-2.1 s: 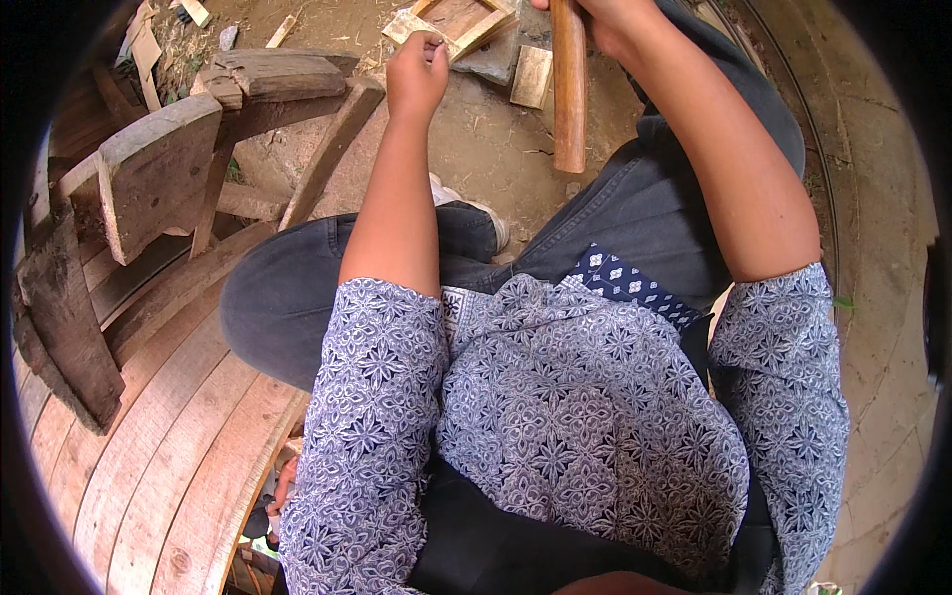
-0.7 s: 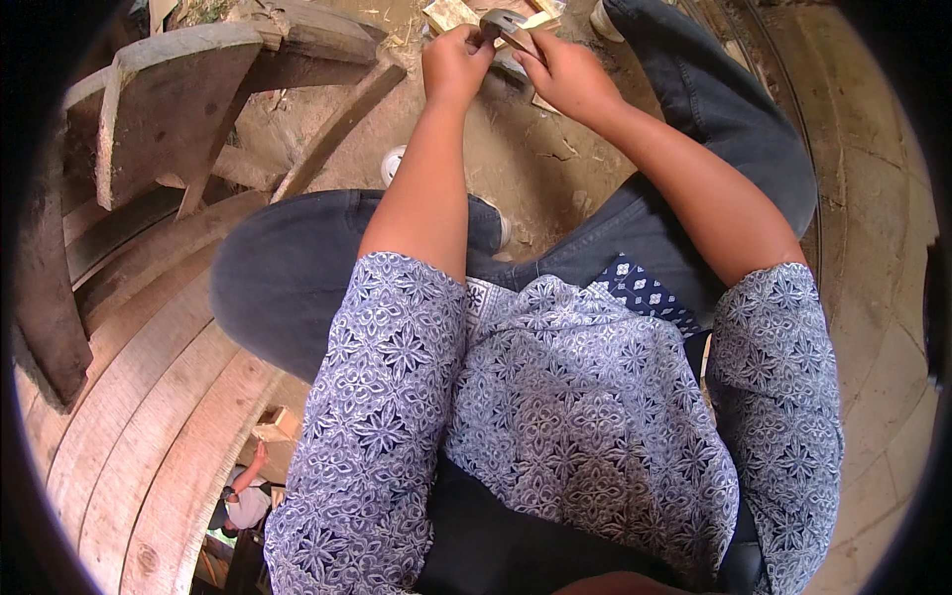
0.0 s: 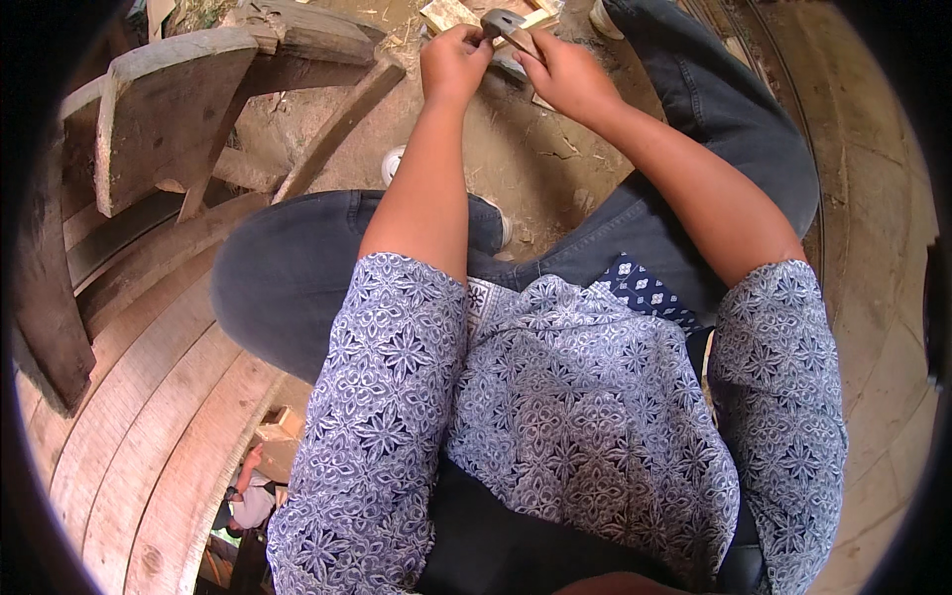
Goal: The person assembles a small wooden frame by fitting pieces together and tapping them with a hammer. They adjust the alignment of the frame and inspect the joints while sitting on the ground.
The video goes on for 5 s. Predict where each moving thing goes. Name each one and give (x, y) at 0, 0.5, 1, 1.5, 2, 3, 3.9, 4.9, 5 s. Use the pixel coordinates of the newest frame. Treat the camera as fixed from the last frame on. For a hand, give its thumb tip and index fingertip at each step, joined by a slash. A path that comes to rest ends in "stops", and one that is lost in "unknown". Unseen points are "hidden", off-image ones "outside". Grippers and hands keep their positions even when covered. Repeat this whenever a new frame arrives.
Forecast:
claw hammer with wooden handle: (535, 54) (540, 62) (544, 56) (560, 51) (530, 61) (518, 61) (556, 52) (556, 31) (532, 62)
left hand: (490, 40)/(479, 36) (485, 52)/(427, 6) (486, 54)/(421, 5) (484, 56)/(420, 6) (484, 51)/(423, 5) (482, 56)/(424, 6) (484, 57)/(429, 5) stops
right hand: (515, 51)/(533, 46) (518, 62)/(536, 57) (523, 59)/(542, 55) (522, 45)/(542, 37) (520, 63)/(527, 55) (510, 61)/(525, 53) (513, 45)/(524, 41) (511, 26)/(529, 27) (511, 61)/(530, 55)

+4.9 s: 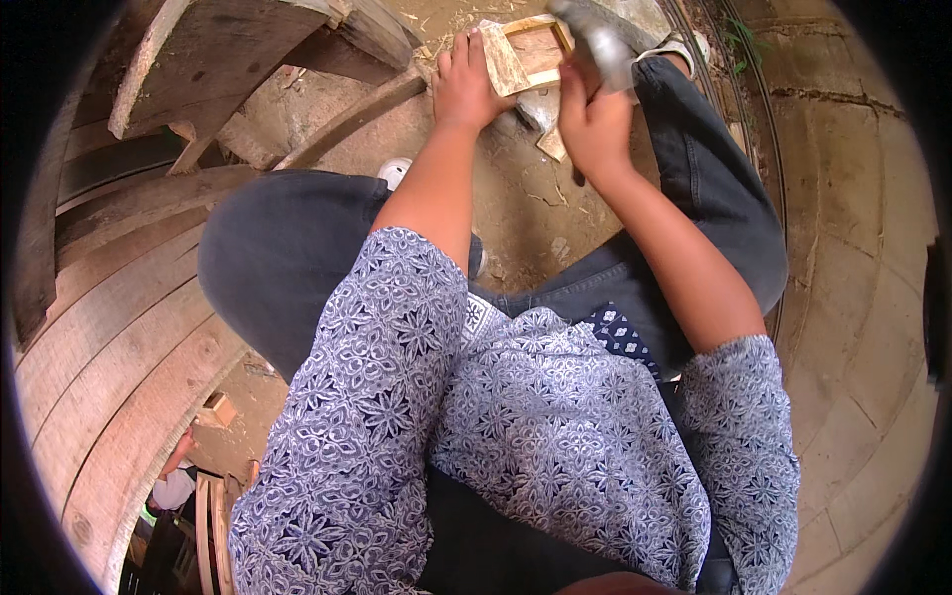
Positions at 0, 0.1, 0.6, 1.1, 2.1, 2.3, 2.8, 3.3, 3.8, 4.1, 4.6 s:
claw hammer with wooden handle: (589, 89) (554, 111) (573, 90) (547, 104) (644, 117) (640, 120) (599, 124) (594, 126) (642, 90) (605, 72) (604, 120)
small rectangular wooden frame: (521, 55) (523, 54) (515, 57) (523, 57) (494, 37) (503, 48) (493, 68) (494, 74) (509, 46) (495, 39) (517, 68)
small flat wooden block: (552, 143) (552, 143) (552, 143) (552, 143) (552, 143) (552, 143) (552, 143) (557, 137) (616, 62) (569, 52) (556, 71)
left hand: (509, 96)/(475, 31) (509, 101)/(474, 35) (506, 97)/(472, 32) (505, 95)/(473, 27) (464, 40)/(446, 35) (467, 44)/(454, 34) (460, 53)/(454, 45) (466, 54)/(432, 45) (466, 29)/(464, 31) (452, 36)/(464, 42) (480, 44)/(461, 37)
right hand: (553, 75)/(566, 80) (537, 105)/(554, 104) (538, 72)/(552, 75) (532, 103)/(549, 102) (638, 20)/(634, 30) (635, 25)/(632, 36) (580, 129)/(601, 121) (569, 131)/(589, 121) (613, 64)/(630, 57) (580, 71)/(592, 51) (579, 89)/(593, 86)

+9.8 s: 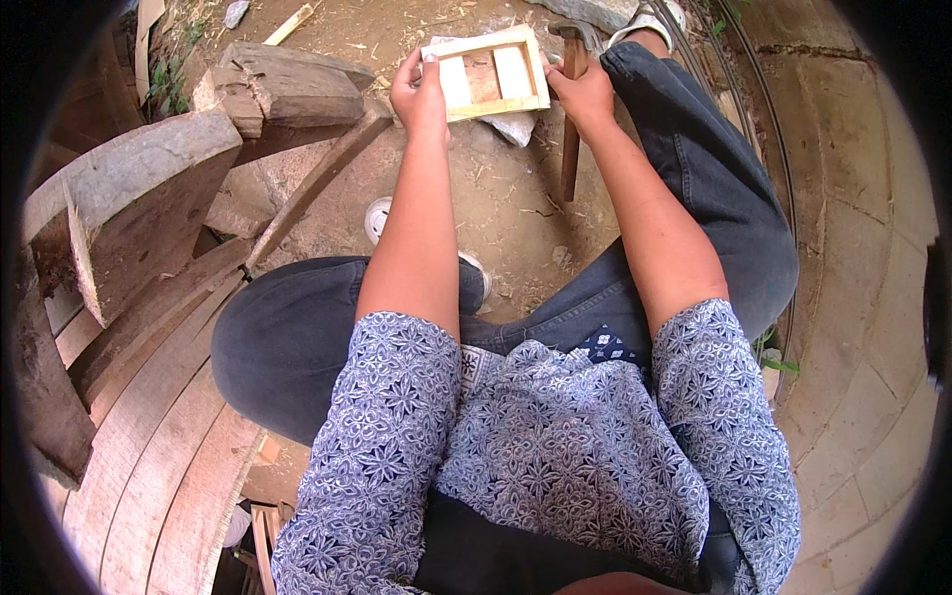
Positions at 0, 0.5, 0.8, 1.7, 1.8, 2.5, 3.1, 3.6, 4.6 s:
claw hammer with wooden handle: (571, 104) (570, 104) (567, 104) (554, 104) (557, 106) (552, 104) (552, 103) (552, 105) (564, 109)
left hand: (432, 57)/(421, 50) (431, 57)/(423, 60) (431, 60)/(422, 63) (478, 56)/(482, 34) (481, 56)/(488, 33) (489, 56)/(486, 33) (501, 109)/(504, 22) stops
right hand: (543, 69)/(560, 67) (525, 66)/(557, 70) (523, 68)/(554, 70) (512, 69)/(543, 72) (513, 70)/(542, 73) (508, 70)/(542, 71) (511, 65)/(542, 68) (510, 67)/(544, 64) (531, 75)/(550, 71)

